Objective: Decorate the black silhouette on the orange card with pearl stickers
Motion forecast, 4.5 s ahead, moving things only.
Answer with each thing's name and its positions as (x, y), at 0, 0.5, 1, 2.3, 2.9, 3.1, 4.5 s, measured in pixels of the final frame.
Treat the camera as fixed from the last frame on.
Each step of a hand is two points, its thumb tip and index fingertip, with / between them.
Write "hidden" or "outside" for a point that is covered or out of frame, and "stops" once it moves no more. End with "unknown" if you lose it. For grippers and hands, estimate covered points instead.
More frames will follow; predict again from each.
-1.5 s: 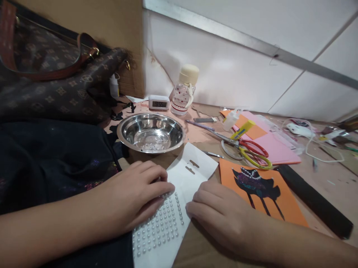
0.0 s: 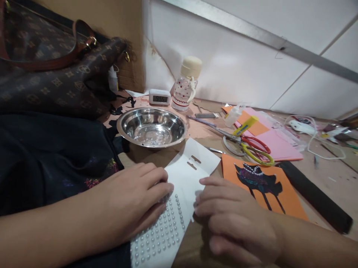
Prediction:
metal tweezers: (216, 151) (216, 151) hidden (183, 179) stops
right hand: (206, 244)/(207, 239) (218, 185)/(209, 187) (213, 148)/(209, 147) (189, 178)/(182, 179) (190, 177)/(183, 179) (190, 178)/(182, 180) (189, 177)/(183, 184)

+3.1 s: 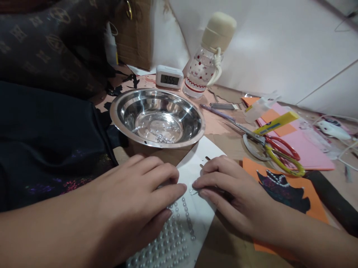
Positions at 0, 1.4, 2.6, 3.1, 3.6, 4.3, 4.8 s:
metal tweezers: (196, 191) (196, 192) (198, 194) (202, 216) outside (277, 241) (243, 165)
left hand: (164, 195)/(184, 195) (165, 199)/(181, 199) (170, 207)/(182, 201) (170, 208)/(185, 199) (170, 209)/(186, 197) (170, 210)/(186, 201) (171, 224)/(192, 225)
right hand: (204, 189)/(194, 191) (203, 188)/(195, 196) (203, 191)/(199, 198) (219, 218)/(211, 231) outside (316, 255)/(286, 247) (245, 173)/(229, 164)

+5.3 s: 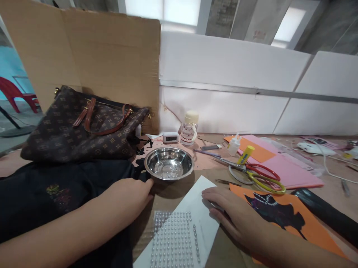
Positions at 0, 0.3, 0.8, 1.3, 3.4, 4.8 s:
steel bowl: (169, 164) (170, 164) (171, 167) (173, 168) (174, 170) (180, 166)
left hand: (146, 191)/(149, 191) (155, 179)/(153, 172) (164, 187)/(169, 192) (168, 189)/(172, 191) (182, 166)/(183, 159) (175, 154)/(179, 130)
right hand: (213, 209)/(203, 200) (212, 209)/(203, 204) (212, 209)/(202, 204) (212, 208)/(201, 205) (211, 183)/(204, 166) (194, 168)/(191, 143)

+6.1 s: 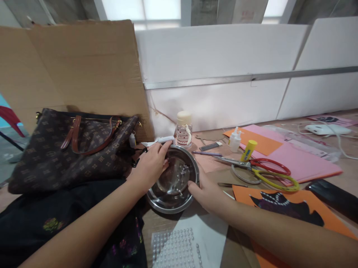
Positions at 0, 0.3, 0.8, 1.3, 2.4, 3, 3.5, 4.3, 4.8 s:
steel bowl: (173, 179) (173, 179) (170, 181) (171, 182) (168, 183) stops
left hand: (166, 158)/(171, 143) (164, 159)/(170, 143) (168, 162)/(170, 152) (166, 167)/(172, 148) (163, 163)/(172, 149) (161, 162)/(170, 152) (159, 160)/(161, 150) (163, 168)/(164, 159) unknown
right hand: (187, 181)/(181, 154) (186, 181)/(182, 154) (187, 181)/(182, 156) (187, 182)/(182, 159) (186, 182)/(181, 161) (185, 181)/(180, 164) (185, 182)/(181, 165) (186, 174)/(181, 164) (185, 172)/(180, 166)

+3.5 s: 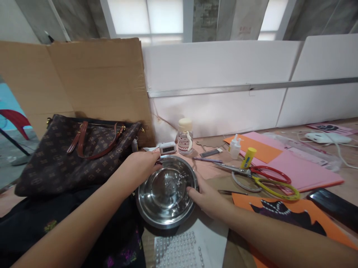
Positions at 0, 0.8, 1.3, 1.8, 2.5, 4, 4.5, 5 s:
pearl sticker sheet on white card: (191, 246) (191, 246) (191, 246) (191, 246) (191, 246) hidden (192, 265) outside
left hand: (160, 165)/(162, 156) (164, 174)/(165, 165) unknown
right hand: (186, 188)/(181, 171) (186, 180)/(181, 170) (186, 178)/(181, 172) (185, 179)/(180, 171) (187, 173)/(186, 162) unknown

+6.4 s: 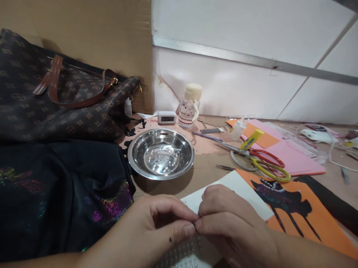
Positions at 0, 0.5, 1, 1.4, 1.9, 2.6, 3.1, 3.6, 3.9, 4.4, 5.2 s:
small pearl sticker: hidden (195, 219) (193, 215) (190, 216) (192, 215) (192, 212) (190, 216) (192, 213) (192, 226) hidden hidden
left hand: (200, 228)/(204, 230) (205, 222)/(197, 228) (206, 220)/(192, 225) (197, 225)/(186, 225) (198, 221)/(190, 228) (196, 215)/(190, 223) (192, 222)/(184, 225) (199, 217)/(190, 224) (199, 220)/(188, 226) (193, 224)/(188, 229) (191, 217)/(187, 232)
right hand: (206, 227)/(198, 233) (200, 227)/(196, 227) (196, 216)/(194, 220) (193, 218)/(192, 222) (195, 215)/(193, 222) (195, 212)/(193, 217) (194, 219)/(191, 224) (196, 216)/(193, 219) (191, 218)/(193, 227) (190, 228)/(186, 221) (192, 218)/(187, 213)

